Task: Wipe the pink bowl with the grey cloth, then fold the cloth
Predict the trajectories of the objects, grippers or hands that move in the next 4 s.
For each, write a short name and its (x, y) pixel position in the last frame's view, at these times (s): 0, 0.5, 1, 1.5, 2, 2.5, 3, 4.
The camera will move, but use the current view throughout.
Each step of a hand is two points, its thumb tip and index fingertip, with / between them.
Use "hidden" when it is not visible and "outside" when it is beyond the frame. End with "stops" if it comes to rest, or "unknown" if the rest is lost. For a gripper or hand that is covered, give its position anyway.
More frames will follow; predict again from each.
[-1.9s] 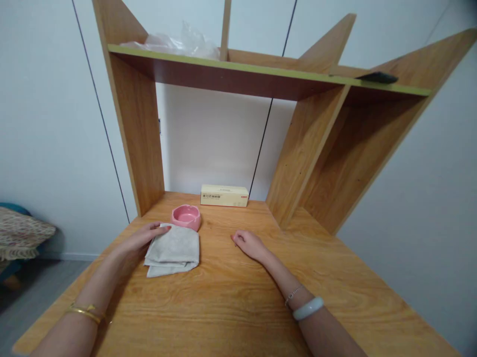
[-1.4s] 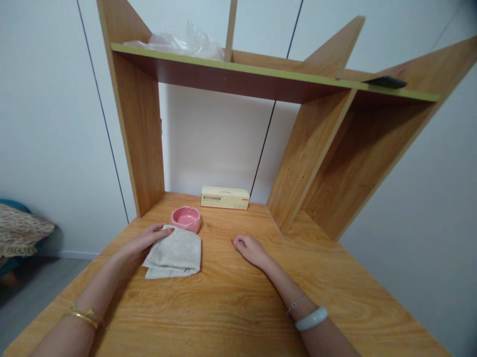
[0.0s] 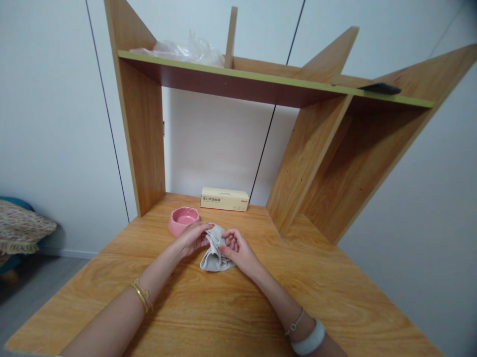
grey cloth: (214, 250) (215, 252) (240, 239) (260, 225) (229, 235) (232, 246) (234, 246) (234, 241)
pink bowl: (184, 220) (184, 220) (188, 220) (191, 221) (212, 236) (221, 235) stops
right hand: (217, 249)/(223, 239) (225, 240)/(225, 241) (269, 213)/(265, 211) (271, 207)/(266, 206) (232, 225)/(228, 230) (230, 237)/(239, 222) stops

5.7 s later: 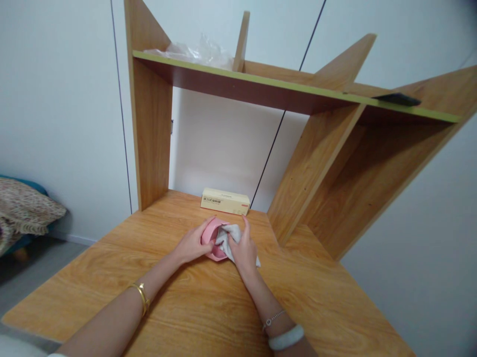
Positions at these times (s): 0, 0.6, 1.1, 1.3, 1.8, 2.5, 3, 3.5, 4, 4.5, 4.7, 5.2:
grey cloth: (229, 241) (228, 244) (229, 247) (229, 244) (228, 244) (228, 245) (228, 244) (228, 248) stops

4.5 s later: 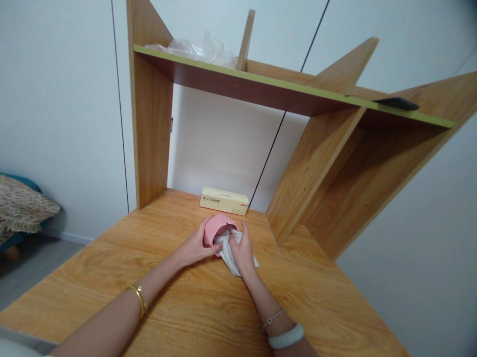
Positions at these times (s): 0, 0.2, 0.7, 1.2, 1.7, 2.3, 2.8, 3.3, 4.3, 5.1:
grey cloth: (230, 251) (228, 249) (229, 248) (239, 255) (218, 284) (218, 284) (218, 284) (221, 274) (265, 276) (264, 295)
pink bowl: (218, 231) (217, 234) (217, 236) (207, 227) (205, 226) (248, 234) (255, 240) stops
left hand: (221, 247)/(213, 218) (220, 245)/(214, 220) (217, 244)/(214, 222) (199, 221)/(199, 225) (198, 220)/(196, 227) (203, 219)/(207, 227) (206, 224)/(206, 242) (204, 225)/(205, 244) (209, 231)/(211, 246) (211, 234)/(210, 246)
right hand: (233, 235)/(241, 221) (232, 235)/(244, 220) (232, 235)/(242, 220) (238, 241)/(239, 232) (206, 241)/(218, 233) (260, 234)/(256, 234) (268, 239)/(272, 234) (199, 302)/(199, 291) (305, 251)/(306, 247) (317, 297)/(317, 295)

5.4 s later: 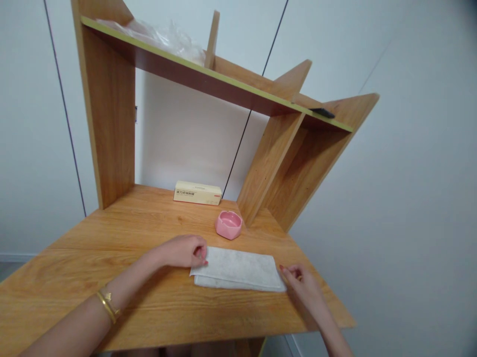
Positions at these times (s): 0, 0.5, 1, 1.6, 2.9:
grey cloth: (238, 270) (238, 269) (243, 274) (221, 269) (230, 259)
left hand: (206, 265)/(201, 262) (200, 271)/(205, 271) (230, 277)/(229, 276) (208, 245)/(214, 243) (200, 242)/(206, 241)
right hand: (281, 268)/(287, 274) (276, 271)/(277, 277) (278, 277)/(284, 284) (232, 253)/(234, 246) (240, 253)/(235, 248)

